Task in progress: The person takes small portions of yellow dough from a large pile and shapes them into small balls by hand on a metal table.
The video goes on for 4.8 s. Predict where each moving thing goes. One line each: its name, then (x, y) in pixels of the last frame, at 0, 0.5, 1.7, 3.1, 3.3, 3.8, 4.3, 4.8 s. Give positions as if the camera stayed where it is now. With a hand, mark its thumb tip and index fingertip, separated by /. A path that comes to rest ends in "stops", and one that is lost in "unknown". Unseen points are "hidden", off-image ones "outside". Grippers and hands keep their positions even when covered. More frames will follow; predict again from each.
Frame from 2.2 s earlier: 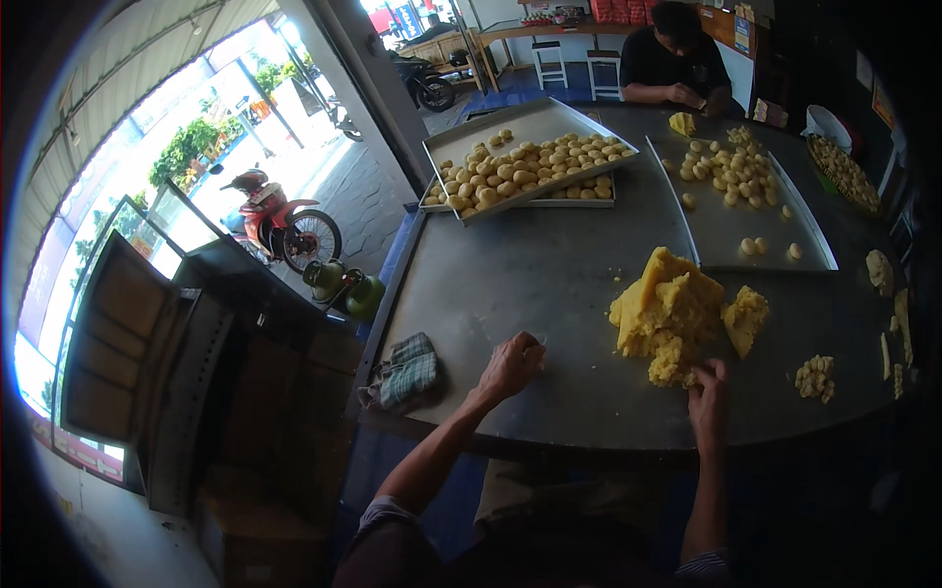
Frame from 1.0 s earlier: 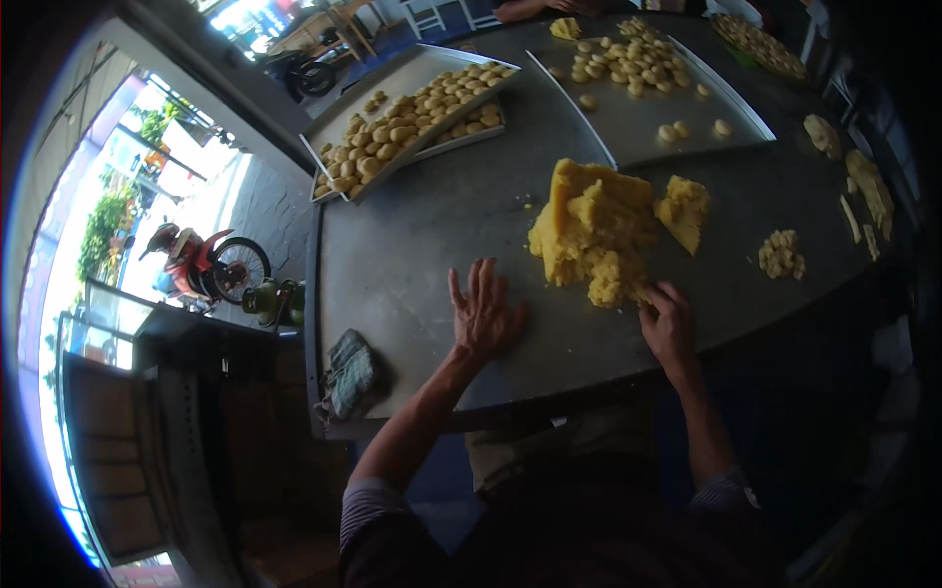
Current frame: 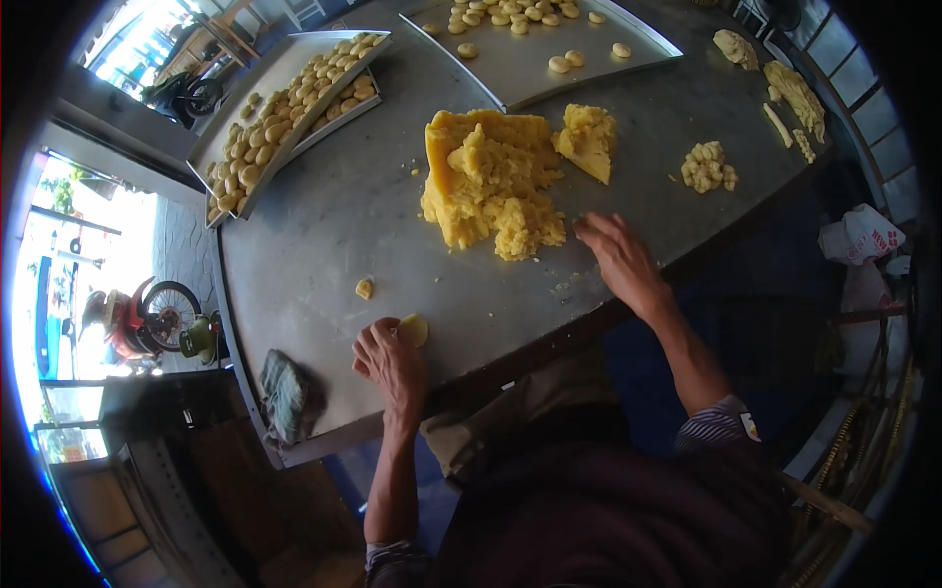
small pale dough piece: (414, 331) hidden hidden (393, 312) (275, 176) hidden hidden hidden
small lump of yellow dough: hidden hidden hidden hidden (566, 238) (554, 236) (582, 233) (494, 311)
left hand: (407, 330)/(394, 316) (472, 303)/(472, 301) (443, 305)/(461, 311) (383, 314)/(368, 287) (332, 269)/(312, 242) (417, 335)/(405, 324) (415, 273)/(397, 253) (404, 284)/(383, 278)
right hand: (601, 237)/(581, 218) (490, 318)/(474, 292) (548, 235)/(536, 200) (564, 259)/(557, 241) (569, 257)/(563, 230) (566, 243)/(555, 217) (589, 237)/(577, 202) (517, 319)/(494, 311)

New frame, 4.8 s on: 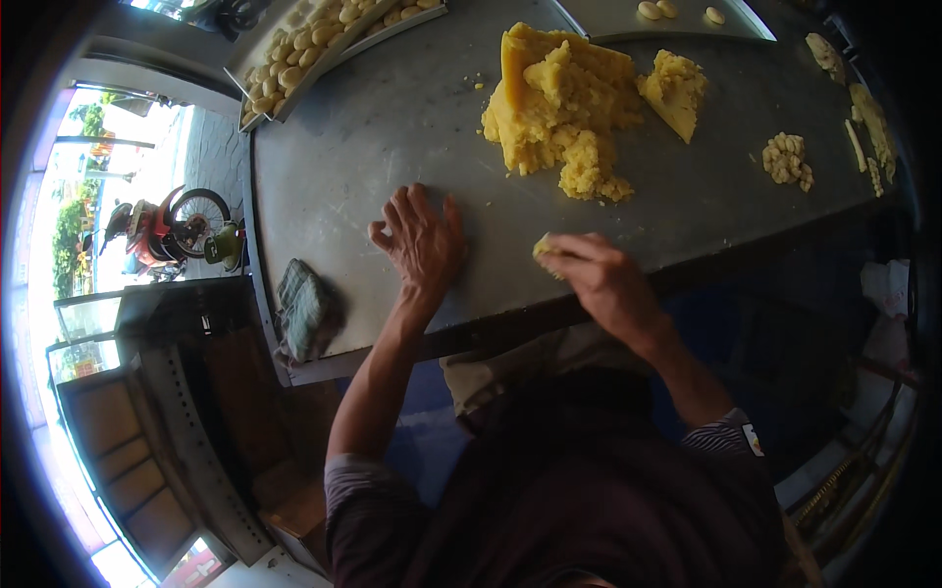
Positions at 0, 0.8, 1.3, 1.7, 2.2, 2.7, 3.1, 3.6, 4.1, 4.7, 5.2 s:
wedge-shaped chunk of yellow dough: (674, 91) (674, 91) (674, 91) (674, 91) (674, 91) (674, 91) (674, 91) (674, 91) (674, 91) (649, 93) (648, 115)
small pale dough piece: hidden hidden (485, 251) (508, 262) (452, 252) (447, 255) (443, 258) (414, 227) hidden hidden hidden
small lump of yellow dough: (546, 250) (510, 222) hidden hidden hidden hidden hidden hidden hidden hidden hidden
left hand: (449, 204)/(427, 195) (491, 236)/(497, 225) (509, 257)/(494, 248) (524, 267)/(516, 248) (438, 238)/(467, 239) (436, 249)/(436, 247) (412, 188)/(414, 199) (412, 237)/(399, 216) (379, 270)/(375, 265) (379, 290)/(376, 286) (384, 286)/(379, 283)
right hand: (569, 264)/(547, 250) (519, 256)/(507, 220) (506, 272)/(489, 258) (512, 256)/(501, 214) (642, 173)/(643, 174) (616, 199)/(617, 181) (622, 198)/(619, 175) (621, 195)/(618, 177) (618, 194)/(617, 175) (674, 67)/(667, 72) (627, 139)/(659, 118)

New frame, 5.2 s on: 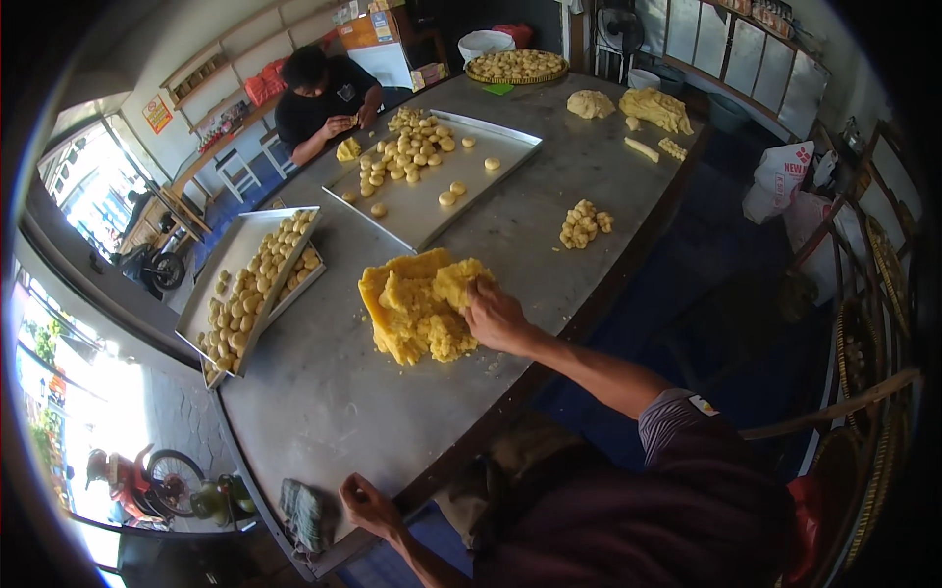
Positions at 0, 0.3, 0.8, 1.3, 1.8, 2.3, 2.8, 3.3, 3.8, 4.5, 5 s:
bunch of small pale dough pieces: (584, 225) (584, 225) (552, 229) (569, 226) (441, 345) (335, 415) stops
left hand: (358, 478)/(354, 478) (353, 480)/(351, 480) (352, 483)/(349, 484) (356, 480)/(353, 482) (365, 478)/(363, 479) (366, 472)/(361, 471) (337, 451)/(328, 452) (370, 437)/(350, 433) (414, 450)/(408, 430) (412, 393)/(387, 381) (399, 400)/(386, 398)
right hand: (461, 305)/(472, 277) (496, 245)/(505, 229) (535, 244)/(545, 213) (558, 227)/(569, 218) (431, 311)/(424, 323) (426, 354)/(418, 344) (463, 353)/(457, 316) (469, 339)/(463, 316) (486, 345)/(468, 326) (497, 347)/(482, 326) (503, 332)/(488, 315)

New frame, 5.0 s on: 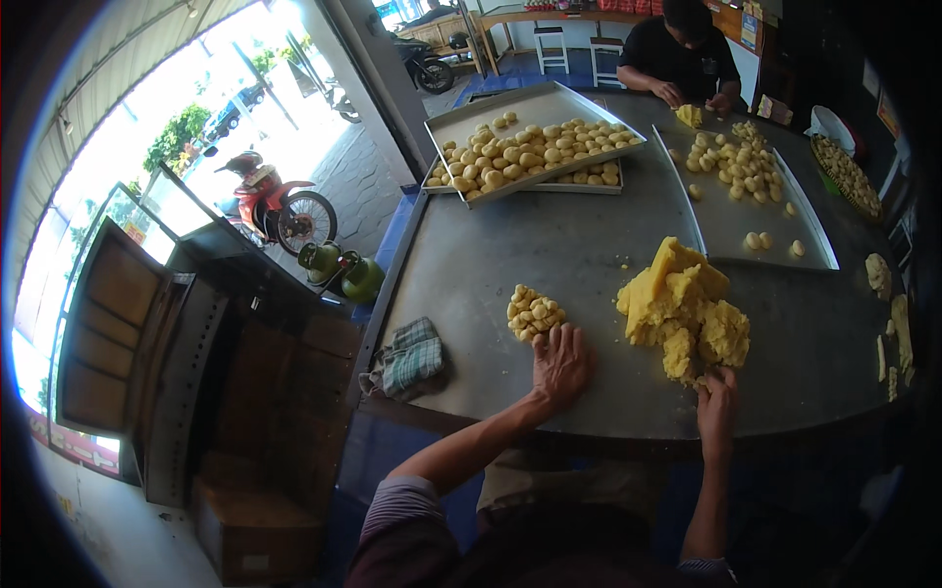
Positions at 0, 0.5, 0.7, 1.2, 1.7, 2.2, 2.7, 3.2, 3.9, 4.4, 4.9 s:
small pale dough piece: hidden (580, 383) (621, 389) (599, 392) (597, 409) (601, 401) hidden hidden (566, 386) hidden hidden
small lump of yellow dough: hidden (692, 391) (632, 381) hidden hidden hidden hidden hidden hidden hidden hidden
left hand: (588, 355)/(581, 343) (575, 373)/(571, 368) (612, 381)/(615, 373) (603, 400)/(597, 389) (615, 413)/(615, 397) (613, 401)/(610, 391) (590, 370)/(595, 387) (571, 377)/(568, 370) (569, 369)/(568, 359) (509, 306)/(499, 308) (575, 375)/(566, 354)
right hand: (704, 392)/(708, 367) (695, 404)/(700, 376) (630, 408)/(635, 379) (607, 409)/(603, 390) (603, 403)/(613, 372) (612, 405)/(615, 395) (669, 384)/(678, 357) (665, 387)/(670, 366) (670, 388)/(673, 371) (665, 384)/(682, 352) (692, 383)/(699, 361)

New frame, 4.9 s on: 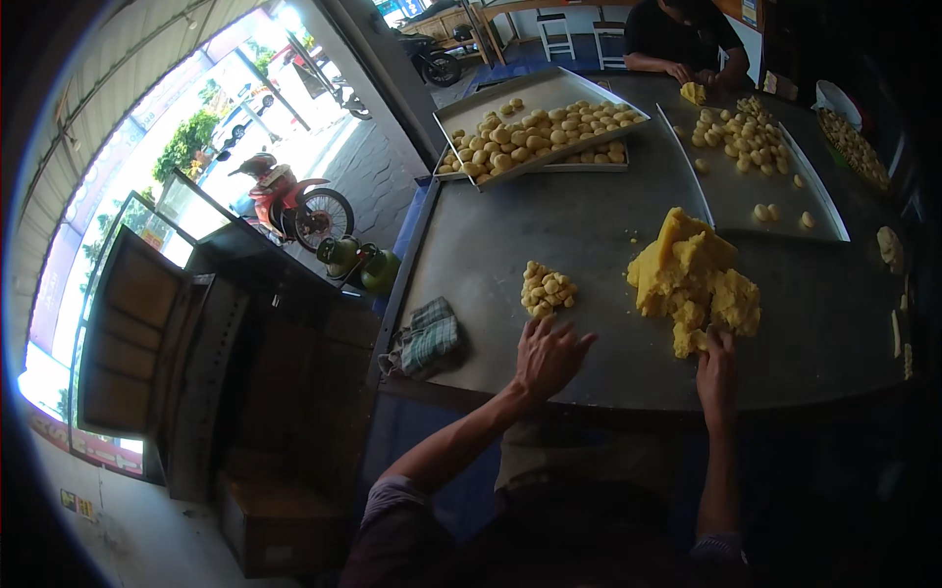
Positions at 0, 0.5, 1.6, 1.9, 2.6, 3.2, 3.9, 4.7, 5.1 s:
small pale dough piece: hidden hidden (577, 349) (618, 346) (621, 352) (624, 368) hidden hidden (577, 357)
left hand: (586, 349)/(576, 329) (606, 337)/(605, 319) (573, 344)/(571, 339) (615, 338)/(611, 337) (625, 369)/(619, 353) (631, 372)/(627, 357) (637, 369)/(629, 363) (593, 353)/(596, 343) (586, 308)/(581, 308)
right hand: (704, 354)/(710, 331) (695, 358)/(701, 334) (707, 368)/(709, 344) (685, 374)/(687, 345) (620, 369)/(620, 352) (630, 364)/(627, 346) (640, 358)/(644, 327) (689, 353)/(696, 339) (685, 354)/(696, 342)

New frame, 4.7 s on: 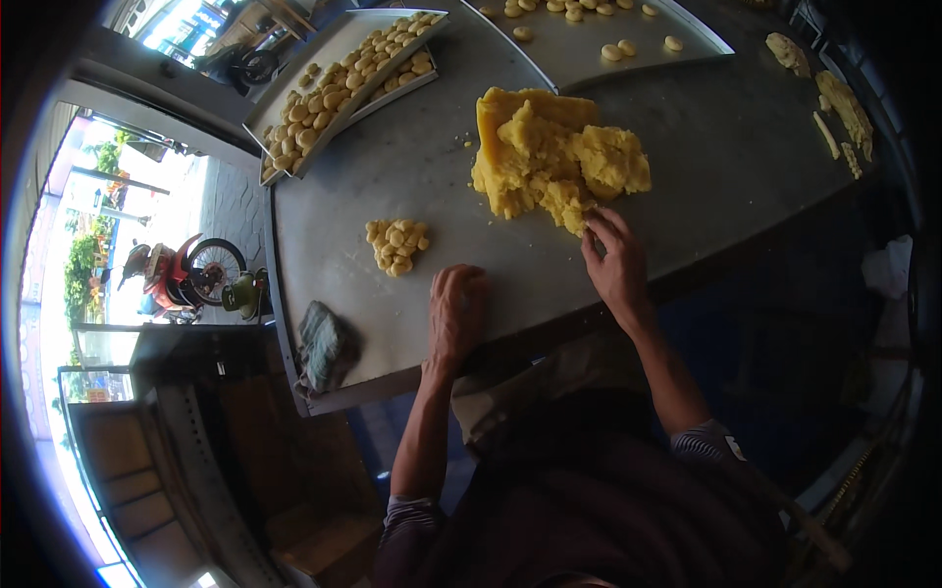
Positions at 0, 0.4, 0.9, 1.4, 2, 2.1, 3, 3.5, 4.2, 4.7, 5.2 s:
small pale dough piece: hidden (466, 290) (374, 226) hidden hidden hidden hidden hidden hidden hidden hidden
small pale dough piece: hidden hidden hidden hidden (340, 192) (380, 209) hidden hidden hidden (507, 288) (516, 307)
small lump of yellow dough: hidden hidden hidden hidden hidden hidden (617, 227) (623, 230) (521, 269) hidden hidden
left hand: (477, 281)/(475, 269) (450, 237)/(447, 239) (389, 252)/(368, 231) (363, 237)/(361, 234) (337, 192)/(348, 187) (375, 212)/(382, 204) (498, 262)/(484, 237) (460, 258)/(444, 246) (496, 277)/(513, 262) (522, 286)/(507, 280) (535, 302)/(525, 286)
right hand: (587, 233)/(590, 215) (583, 237)/(590, 219) (589, 233)/(607, 186) (596, 242)/(589, 205) (588, 230)/(581, 205) (598, 231)/(586, 210) (622, 233)/(609, 206) (637, 246)/(624, 216) (534, 288)/(519, 257) (517, 300)/(504, 287) (519, 294)/(513, 263)

